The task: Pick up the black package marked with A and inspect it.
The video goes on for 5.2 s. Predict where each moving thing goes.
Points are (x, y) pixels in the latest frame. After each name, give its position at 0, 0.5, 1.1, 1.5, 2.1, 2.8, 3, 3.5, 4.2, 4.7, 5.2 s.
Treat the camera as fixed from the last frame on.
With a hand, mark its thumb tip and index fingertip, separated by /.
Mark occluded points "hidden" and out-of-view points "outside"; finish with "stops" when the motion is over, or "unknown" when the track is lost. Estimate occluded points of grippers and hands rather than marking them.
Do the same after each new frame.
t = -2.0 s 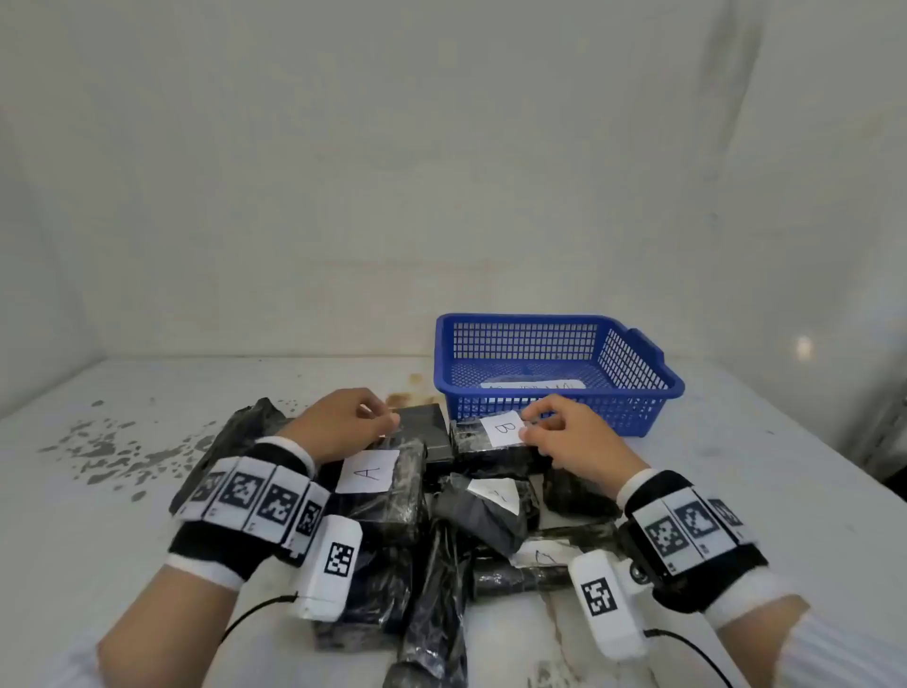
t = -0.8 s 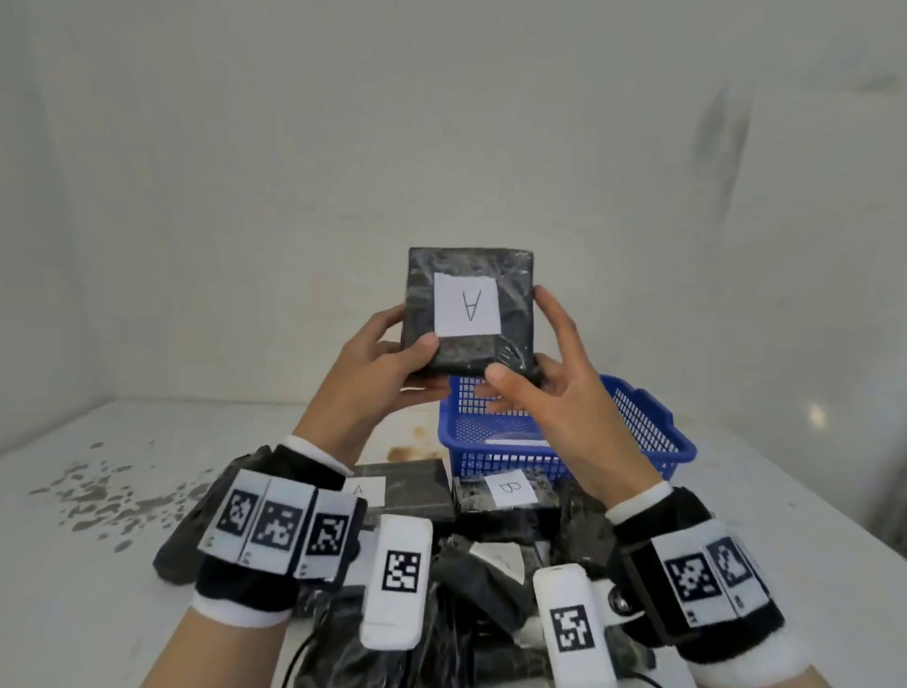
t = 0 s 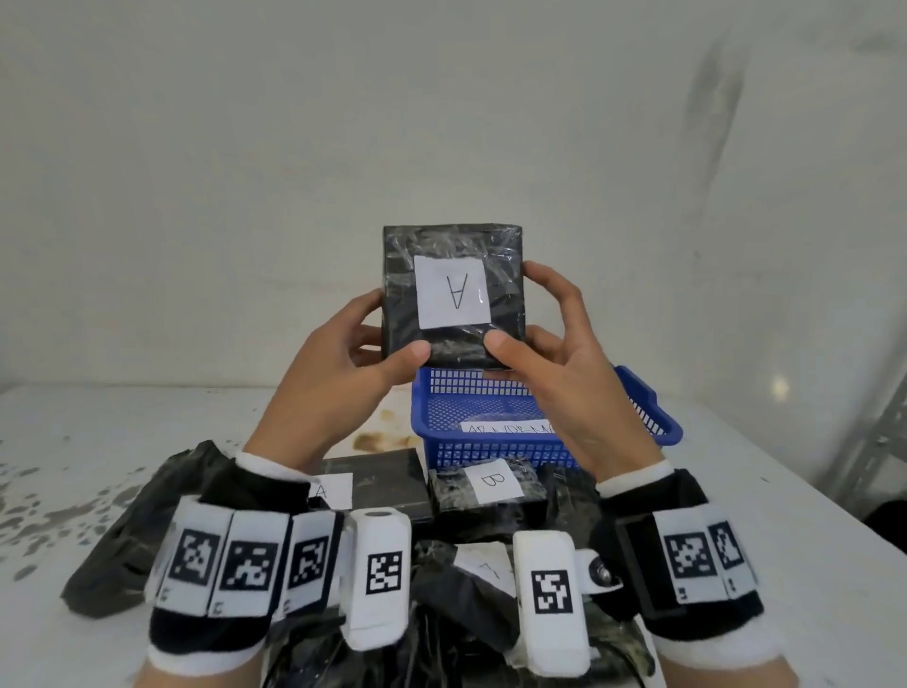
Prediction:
small square black package marked A: (453, 295) (412, 291) (441, 284) (486, 286) (481, 299) (491, 321) (492, 325) (490, 338) (485, 339) (487, 305) (501, 297)
left hand: (433, 338)/(401, 281) (391, 328)/(367, 273) (433, 330)/(398, 260) (471, 331)/(425, 286) (459, 321)/(407, 207) (469, 310)/(420, 235) (488, 313)/(427, 229) (457, 288)/(427, 240) (476, 287)/(433, 243) (449, 270)/(451, 244) (479, 303)/(470, 246)
right hand: (489, 333)/(517, 267) (448, 323)/(478, 263) (467, 320)/(510, 252) (517, 308)/(558, 253) (508, 302)/(550, 209) (494, 310)/(551, 237) (495, 308)/(556, 241) (531, 288)/(552, 250) (514, 292)/(542, 236) (530, 277)/(513, 264) (522, 291)/(524, 273)

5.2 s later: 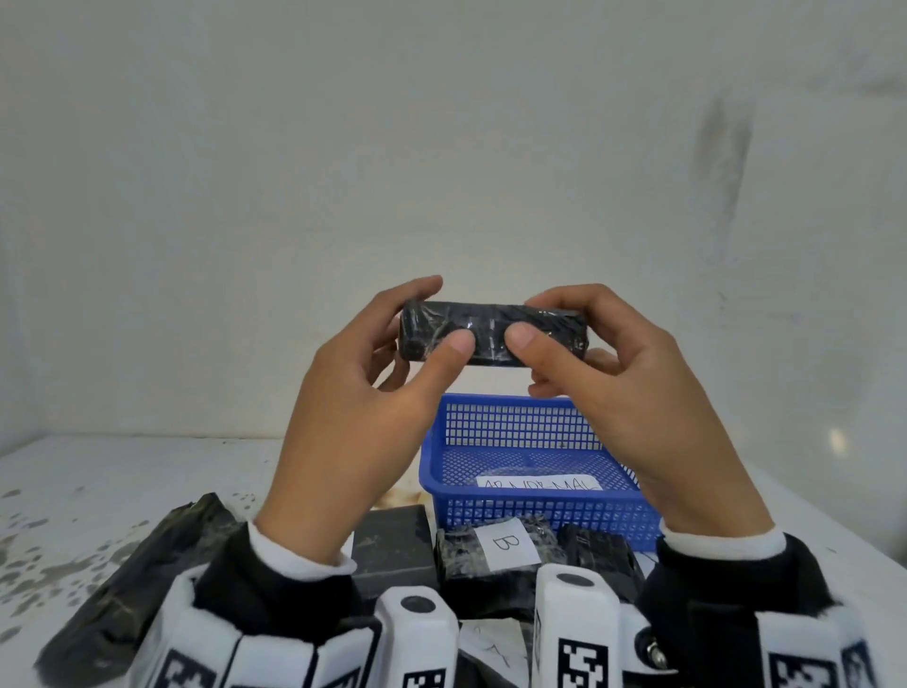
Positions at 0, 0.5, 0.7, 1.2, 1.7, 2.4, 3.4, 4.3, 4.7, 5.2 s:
small square black package marked A: (492, 333) (492, 311) (496, 306) (486, 316) (489, 338) (476, 359) (483, 333) (480, 315) (488, 319) (484, 338)
left hand: (471, 341)/(462, 283) (460, 347)/(422, 275) (464, 347)/(430, 262) (444, 333)/(414, 289) (455, 336)/(415, 282) (439, 318)/(405, 296) (438, 299)/(436, 278) (482, 356)/(415, 278) (464, 350)/(423, 278) (446, 337)/(414, 296)
right hand: (515, 327)/(519, 309) (515, 331)/(589, 209) (516, 343)/(572, 225) (526, 319)/(565, 229) (517, 328)/(562, 255) (531, 302)/(556, 284) (541, 307)/(516, 307) (503, 356)/(562, 231) (497, 358)/(566, 241) (507, 343)/(565, 231)

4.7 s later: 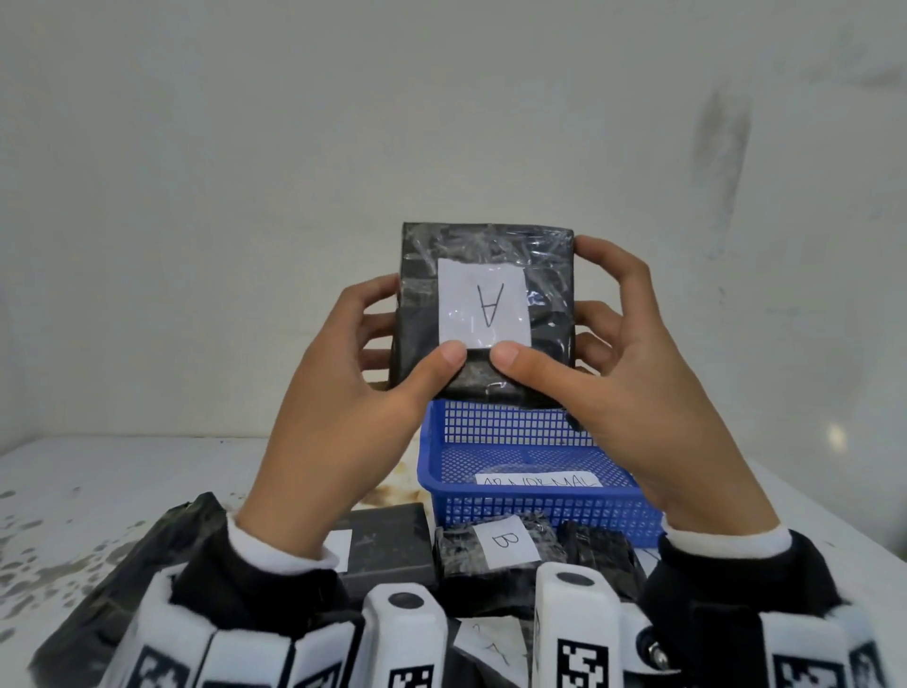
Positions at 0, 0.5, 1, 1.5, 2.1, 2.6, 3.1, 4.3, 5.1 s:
small square black package marked A: (485, 314) (481, 333) (480, 364) (475, 371) (481, 331) (485, 335) (449, 327) (472, 334) (475, 307)
left hand: (461, 346)/(418, 272) (443, 332)/(410, 291) (456, 335)/(412, 262) (445, 319)/(412, 274) (430, 305)/(440, 287) (460, 316)/(438, 290) (435, 331)/(383, 273) (457, 311)/(446, 304) (441, 340)/(405, 260)
right hand: (494, 353)/(564, 234) (505, 338)/(563, 224) (498, 339)/(535, 269) (520, 314)/(513, 282) (529, 307)/(516, 307) (496, 333)/(497, 310) (531, 304)/(496, 319) (508, 332)/(515, 315) (484, 343)/(543, 244)

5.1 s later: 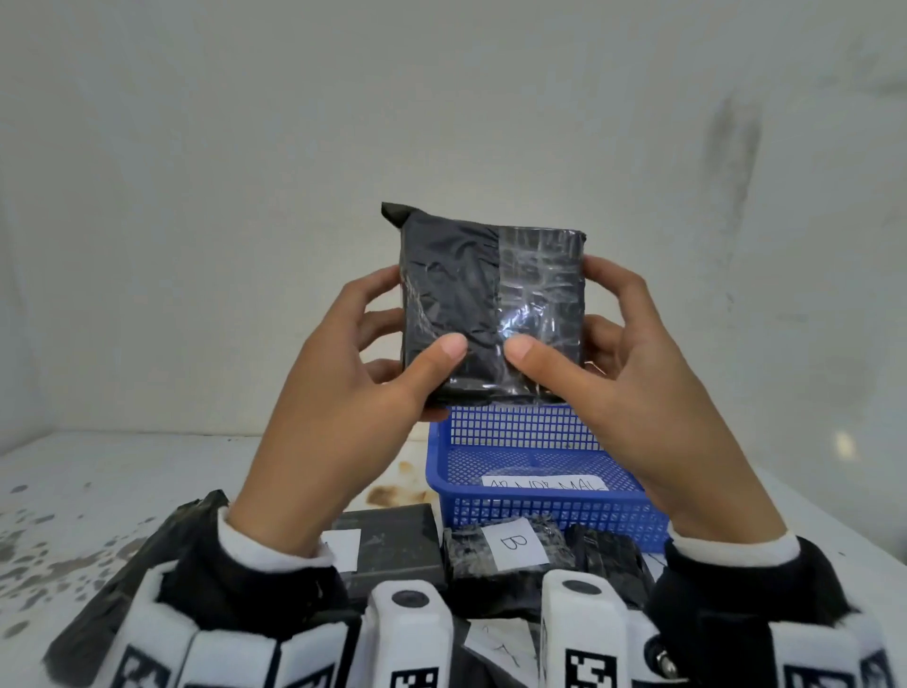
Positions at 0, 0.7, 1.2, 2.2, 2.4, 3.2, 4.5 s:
small square black package marked A: (492, 309) (496, 326) (495, 345) (479, 327) (482, 326) (490, 295) (490, 357)
left hand: (458, 341)/(422, 262) (458, 322)/(419, 266) (466, 321)/(427, 257) (428, 291)/(443, 278) (448, 304)/(447, 287) (484, 359)/(433, 274) (450, 323)/(420, 269)
right hand: (501, 345)/(559, 247) (550, 316)/(579, 258) (517, 321)/(542, 284) (551, 309)/(525, 303) (537, 308)/(529, 305) (526, 346)/(586, 219) (533, 335)/(547, 260)

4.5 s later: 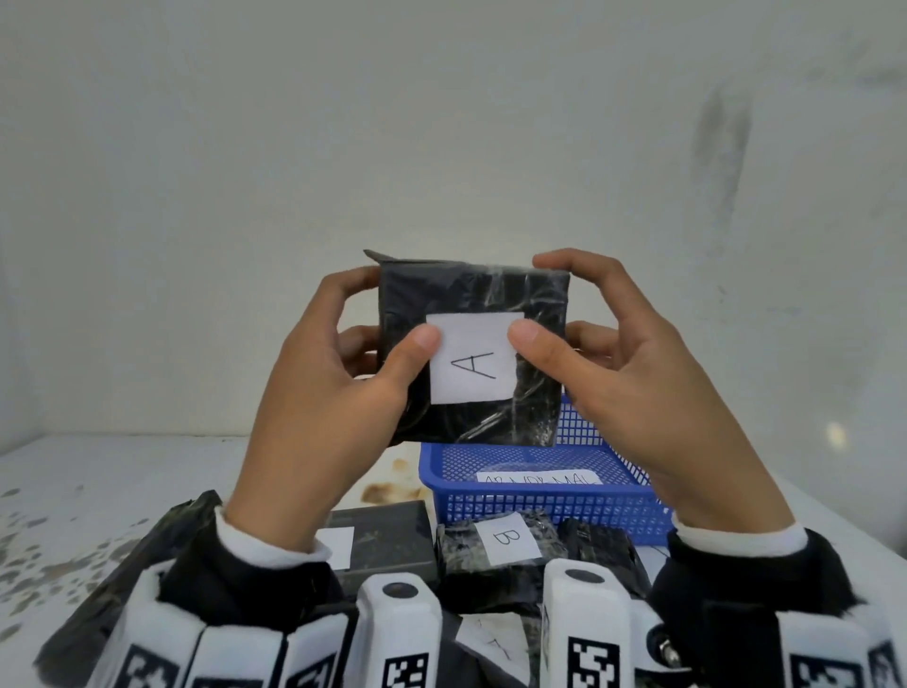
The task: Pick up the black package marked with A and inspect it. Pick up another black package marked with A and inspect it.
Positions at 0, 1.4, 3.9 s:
small square black package marked A: (475, 352) (473, 345) (361, 436)
left hand: (435, 318)/(405, 265) (432, 297)/(450, 320) (346, 426)/(311, 428)
right hand: (516, 329)/(531, 254) (507, 339)/(505, 310) (427, 486)/(435, 477)

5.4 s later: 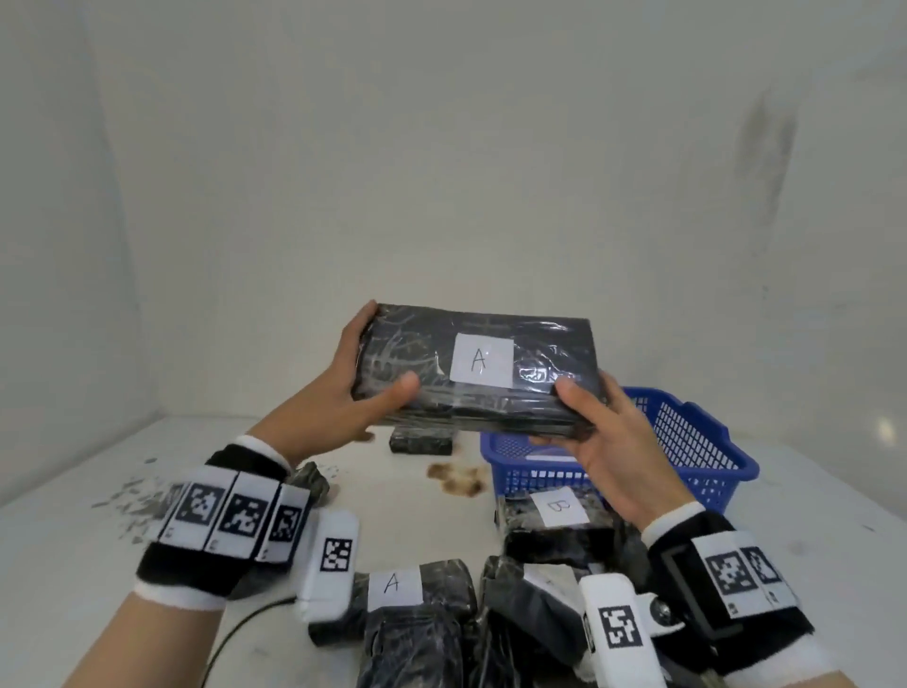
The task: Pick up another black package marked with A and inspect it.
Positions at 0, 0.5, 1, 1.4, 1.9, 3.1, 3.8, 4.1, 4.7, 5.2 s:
large long black package marked A: (475, 367) (540, 306) (539, 304) (544, 315) (534, 301) (537, 306) (529, 318) (531, 324) (531, 338) (529, 342)
left hand: (428, 380)/(384, 295) (438, 321)/(390, 246) (486, 341)/(409, 236) (505, 353)/(418, 254) (524, 341)/(390, 244) (390, 286)/(399, 258) (480, 308)/(401, 282) (510, 332)/(403, 292) (552, 323)/(417, 271) (474, 297)/(384, 263)
right hand: (564, 387)/(561, 361) (626, 339)/(637, 266) (618, 348)/(640, 247) (589, 350)/(638, 265) (539, 348)/(683, 219) (651, 282)/(663, 244) (627, 287)/(657, 250) (569, 328)/(652, 246) (568, 317)/(651, 246) (610, 296)/(651, 234)

